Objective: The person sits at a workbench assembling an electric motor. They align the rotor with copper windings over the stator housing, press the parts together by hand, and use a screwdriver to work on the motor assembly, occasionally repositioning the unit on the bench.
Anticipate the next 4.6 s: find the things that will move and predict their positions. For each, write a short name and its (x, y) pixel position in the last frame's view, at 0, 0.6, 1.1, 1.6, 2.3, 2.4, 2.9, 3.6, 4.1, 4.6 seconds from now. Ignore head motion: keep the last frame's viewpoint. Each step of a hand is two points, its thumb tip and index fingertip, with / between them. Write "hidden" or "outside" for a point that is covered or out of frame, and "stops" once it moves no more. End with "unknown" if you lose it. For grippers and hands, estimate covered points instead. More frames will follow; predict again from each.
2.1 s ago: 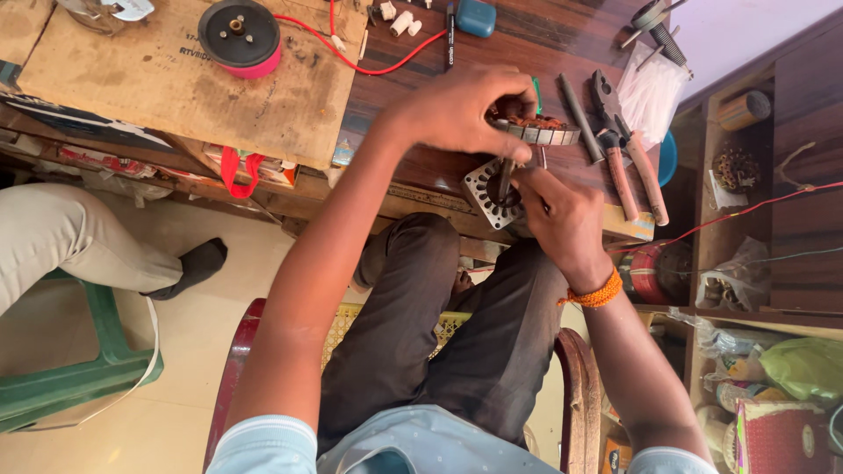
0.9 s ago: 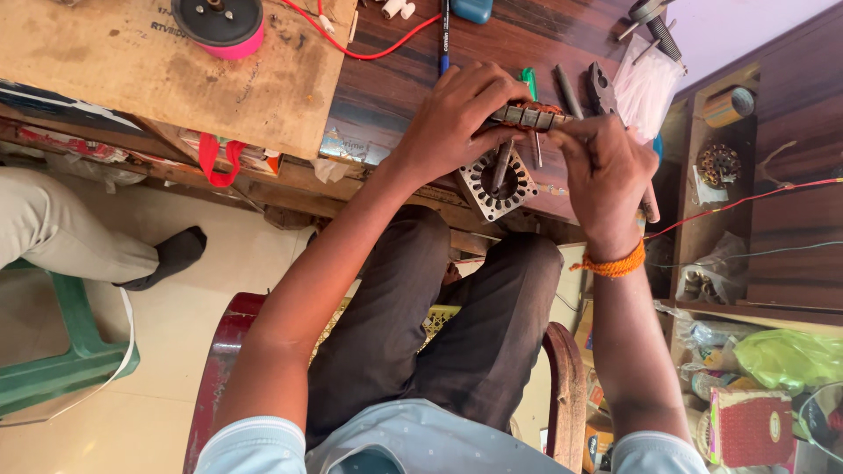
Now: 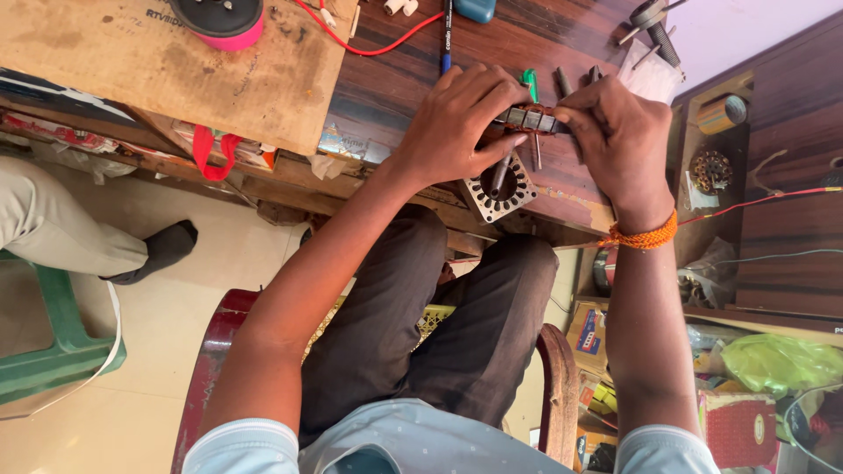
round copper-wound motor core on a shaft: (529, 120) (536, 121) (529, 122) (508, 114) (529, 125) (529, 127) (535, 113) (529, 120) (535, 123) (509, 120)
left hand: (521, 138)/(521, 96) (533, 145)/(520, 100) (538, 98)/(547, 89) (519, 101)/(528, 94) (527, 156)/(544, 102) (523, 154)/(555, 111) (531, 129)/(535, 87) (526, 136)/(527, 98) (555, 95)/(543, 57) (513, 105)/(526, 97)
right hand: (560, 104)/(575, 105) (556, 73)/(571, 75) (562, 76)/(585, 82) (526, 132)/(539, 124) (509, 165)/(511, 157) (511, 166)/(510, 162) (579, 155)/(582, 146) (583, 108)/(584, 105) (559, 85)/(562, 75) (529, 125)/(545, 115)

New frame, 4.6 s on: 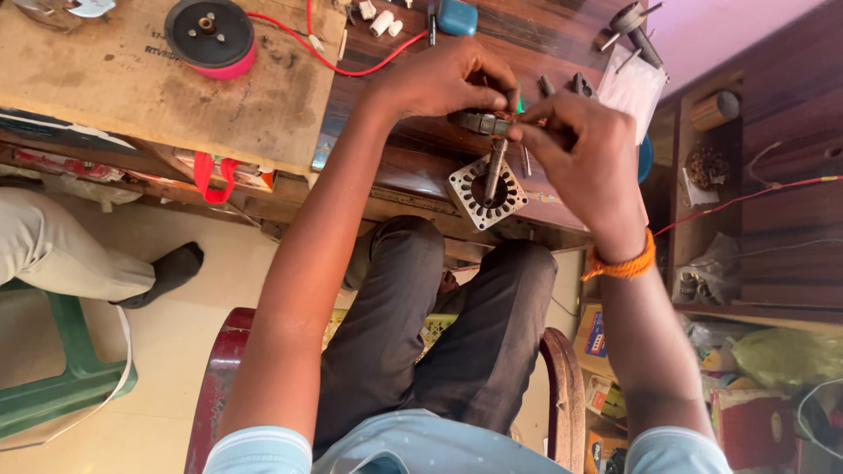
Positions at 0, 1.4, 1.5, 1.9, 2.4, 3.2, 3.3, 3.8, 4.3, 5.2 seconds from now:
round copper-wound motor core on a shaft: (498, 126) (519, 133) (521, 132) (521, 130) (528, 129) (517, 130) (515, 128) (511, 128) (523, 133) (523, 133)
left hand: (500, 112)/(512, 104) (518, 154)/(520, 109) (520, 154)/(521, 109) (520, 153)/(512, 113) (524, 146)/(514, 109) (523, 103)/(522, 96) (522, 104)/(528, 100) (507, 113)/(517, 106) (516, 155)/(532, 111) (525, 161)/(512, 116)
right hand: (516, 130)/(530, 120) (560, 122)/(565, 125) (558, 120)/(564, 123) (560, 125)/(570, 128) (540, 82)/(544, 79) (542, 62)/(559, 63) (540, 85)/(555, 84) (505, 162)/(510, 158) (539, 177)/(538, 172) (557, 101)/(557, 97)

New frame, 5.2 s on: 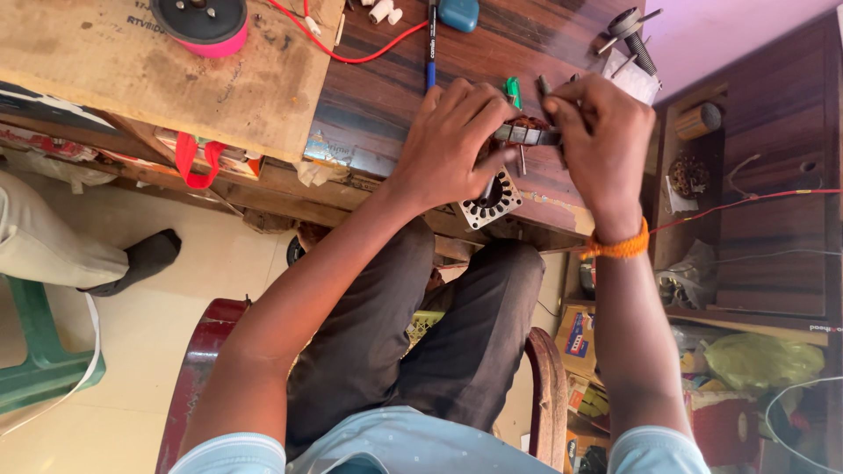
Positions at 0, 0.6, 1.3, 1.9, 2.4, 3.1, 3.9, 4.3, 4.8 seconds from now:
round copper-wound motor core on a shaft: (519, 132) (510, 132) (490, 123) (497, 126) (508, 128) (505, 132) (442, 126) (431, 110) (447, 115)
left hand: (519, 160)/(510, 114) (515, 109)/(521, 96) (493, 113)/(494, 105) (496, 114)/(501, 112) (500, 114)/(501, 112) (515, 118)/(509, 111) (426, 150)/(425, 115) (450, 106)/(449, 68) unknown
right hand: (554, 102)/(555, 97) (528, 88)/(541, 84) (505, 141)/(512, 133) (549, 140)/(557, 136) (523, 167)/(526, 162) (499, 207)/(492, 197) (477, 234)/(477, 221) (469, 234)/(470, 216) (464, 225)/(469, 197)

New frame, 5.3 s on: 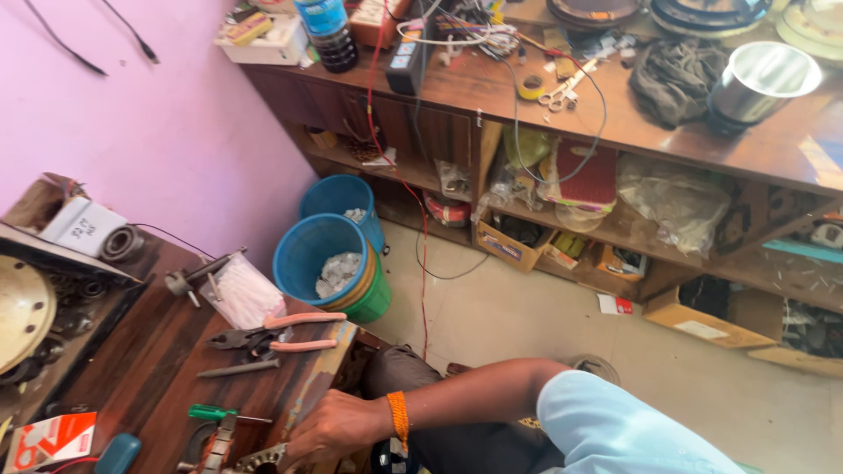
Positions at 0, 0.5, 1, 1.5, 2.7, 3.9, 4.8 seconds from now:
round copper-wound motor core on a shaft: (219, 445) outside (199, 461) (213, 444) (208, 458) (215, 458) (208, 462)
green-handled screwdriver: (225, 415) (225, 415) (225, 415) (225, 415) (225, 415) (206, 402) (254, 384)
left hand: (203, 433)/(175, 438) (212, 470)/(186, 472) (231, 460)/(185, 468) (229, 456)/(197, 458) (231, 465)/(187, 458) (233, 463)/(196, 468) outside/(197, 471)
right hand: (304, 467)/(287, 467) (308, 447)/(291, 451) (306, 444)/(295, 447) (317, 445)/(297, 447) (317, 458)/(310, 449) (235, 393)/(218, 405) (292, 388)/(273, 397)

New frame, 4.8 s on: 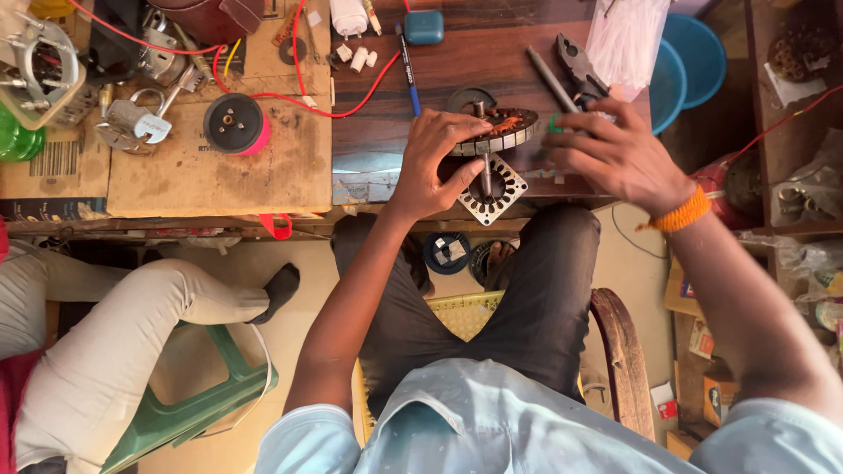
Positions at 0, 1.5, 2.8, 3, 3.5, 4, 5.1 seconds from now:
round copper-wound motor core on a shaft: (491, 133) (498, 133) (495, 118) (485, 112) (498, 104) (507, 102) (511, 106)
green-handled screwdriver: (555, 126) (511, 189) (524, 185) (515, 199) (579, 185) (574, 183) (567, 192)
left hand: (484, 161)/(484, 129) (494, 156)/(490, 128) (509, 148)/(482, 93) (482, 143)/(473, 87) (490, 116)/(497, 100) (478, 119)/(473, 118) (477, 118)/(480, 111)
right hand: (570, 167)/(557, 155) (508, 187)/(510, 173) (518, 179)/(516, 172) (516, 195)/(509, 189) (579, 182)/(571, 178) (572, 174)/(567, 176) (567, 183)/(561, 183)

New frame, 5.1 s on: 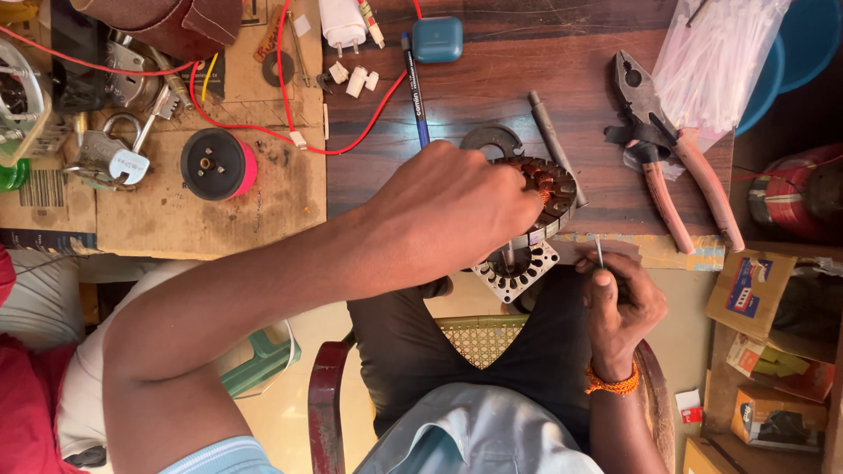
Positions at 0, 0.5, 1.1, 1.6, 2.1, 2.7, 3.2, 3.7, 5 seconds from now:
round copper-wound motor core on a shaft: (533, 204) (529, 204) (528, 207) (536, 211) (496, 229) (523, 244) (513, 226) (514, 231) (525, 223)
green-handled screwdriver: (602, 267) (600, 265) (602, 265) (606, 264) (530, 307) (537, 300) (550, 304) (523, 292) (523, 275)
left hand: (488, 215)/(492, 208) (509, 214)/(510, 206) (503, 207)/(507, 200) (508, 217)/(525, 200) (485, 227)/(494, 192) (488, 272)/(502, 240) (476, 255)/(488, 231) (488, 254)/(487, 236) (532, 251)/(505, 214)
right hand: (602, 269)/(595, 257) (602, 267)/(594, 256) (604, 269)/(595, 256) (607, 267)/(600, 254) (523, 307)/(524, 295) (542, 305)/(534, 294) (552, 304)/(542, 294) (517, 293)/(521, 277) (527, 286)/(534, 258)

